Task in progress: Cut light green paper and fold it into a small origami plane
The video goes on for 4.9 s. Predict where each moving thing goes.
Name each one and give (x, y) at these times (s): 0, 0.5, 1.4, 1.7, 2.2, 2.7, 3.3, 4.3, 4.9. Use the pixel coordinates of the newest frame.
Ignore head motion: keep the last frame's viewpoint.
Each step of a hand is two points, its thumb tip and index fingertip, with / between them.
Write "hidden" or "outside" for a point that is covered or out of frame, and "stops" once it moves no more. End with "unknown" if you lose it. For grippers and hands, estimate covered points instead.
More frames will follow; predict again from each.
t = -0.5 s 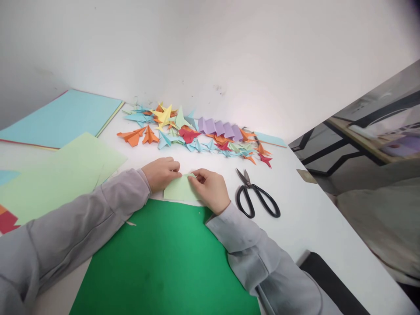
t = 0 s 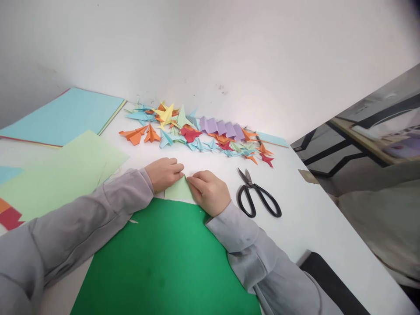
left hand: (182, 177)/(178, 177) (180, 177)/(179, 177) (180, 176)/(183, 176) (179, 175)/(183, 175) (175, 177)/(184, 177) (179, 184)/(183, 183) (183, 186)/(184, 182) (179, 184)/(183, 185) (177, 177)/(172, 170)
right hand: (190, 181)/(186, 183) (190, 185)/(184, 182) (192, 186)/(184, 183) (192, 185)/(184, 183) (191, 185)/(184, 182) (190, 186)/(185, 180) (183, 205)/(196, 192) (187, 183)/(183, 181) (187, 184)/(179, 178)

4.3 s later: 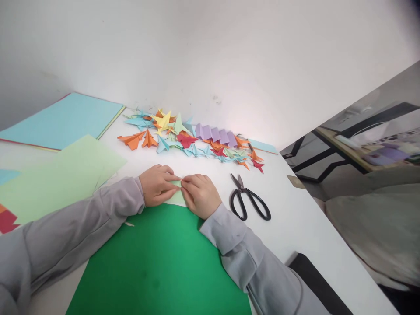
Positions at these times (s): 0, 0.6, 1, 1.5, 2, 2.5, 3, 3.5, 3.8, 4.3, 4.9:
left hand: (174, 188)/(179, 189) (173, 181)/(169, 174) (172, 182)/(171, 177) (173, 180)/(172, 175) (173, 182)/(172, 176) (173, 184)/(173, 175) (171, 180)/(171, 173) (172, 180)/(172, 176) (172, 182)/(177, 178) (176, 189)/(181, 194) (174, 185)/(178, 191)

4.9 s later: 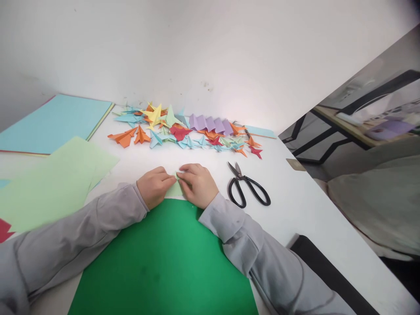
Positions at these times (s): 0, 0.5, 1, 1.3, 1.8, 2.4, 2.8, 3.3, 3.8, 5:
right hand: (180, 180)/(175, 176) (179, 180)/(176, 175) (179, 180)/(178, 180) (181, 181)/(179, 182) (180, 179)/(180, 184) (180, 182)/(178, 184) stops

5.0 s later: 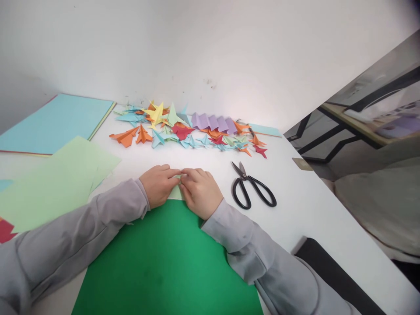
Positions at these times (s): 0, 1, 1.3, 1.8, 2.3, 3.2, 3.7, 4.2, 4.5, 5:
left hand: (172, 186)/(178, 183) (172, 188)/(176, 186) (169, 194)/(174, 192) (160, 199)/(168, 197) (167, 184)/(163, 181) (177, 184)/(175, 176) (185, 177)/(180, 173) (183, 178)/(177, 173) (182, 182)/(178, 174) (186, 187)/(178, 177)
right hand: (181, 184)/(179, 182) (181, 180)/(176, 178) (181, 180)/(176, 177) (181, 180)/(176, 177) (181, 180)/(175, 177) (184, 180)/(185, 177) (185, 173)/(188, 172) (180, 175)/(183, 178) (181, 175)/(184, 179) (178, 177)/(186, 183)

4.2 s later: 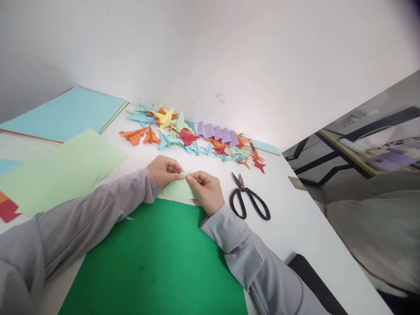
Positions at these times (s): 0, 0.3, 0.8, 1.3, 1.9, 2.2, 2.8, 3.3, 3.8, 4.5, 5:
small folded light green paper: (179, 188) (179, 190) (180, 193) (187, 202) (187, 201) (189, 203) (196, 198) (185, 201) (185, 192) (180, 196) (182, 198)
left hand: (187, 180)/(181, 174) (186, 184)/(182, 175) (188, 189)/(182, 178) (190, 196)/(185, 179) (193, 189)/(188, 191) (196, 191)/(183, 194) (199, 185)/(173, 188) (192, 183)/(185, 187) (191, 186)/(183, 183) (191, 184)/(183, 188) (192, 189)/(176, 190)
right hand: (184, 177)/(186, 180) (185, 178)/(187, 182) (183, 178)/(189, 185) (185, 175)/(191, 188) (186, 178)/(195, 191) (190, 178)/(196, 193) (196, 172)/(202, 187) (188, 180)/(198, 194) (187, 185)/(184, 187) (181, 196)/(188, 195) (180, 193)/(199, 196)

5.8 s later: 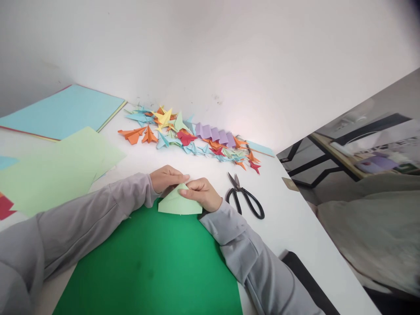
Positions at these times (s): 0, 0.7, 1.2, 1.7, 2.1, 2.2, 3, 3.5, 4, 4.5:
small folded light green paper: (180, 201) (181, 202) (178, 197) (180, 199) (182, 195) (180, 195) (183, 188) (185, 190) (190, 188) (179, 191)
left hand: (193, 181)/(177, 190) (191, 189)/(181, 190) (190, 180)/(177, 182) (188, 188)/(183, 191) (193, 179)/(182, 189) (193, 180)/(175, 188) (189, 186)/(185, 190) (192, 183)/(167, 182) (191, 171)/(178, 182) (188, 174)/(185, 172)

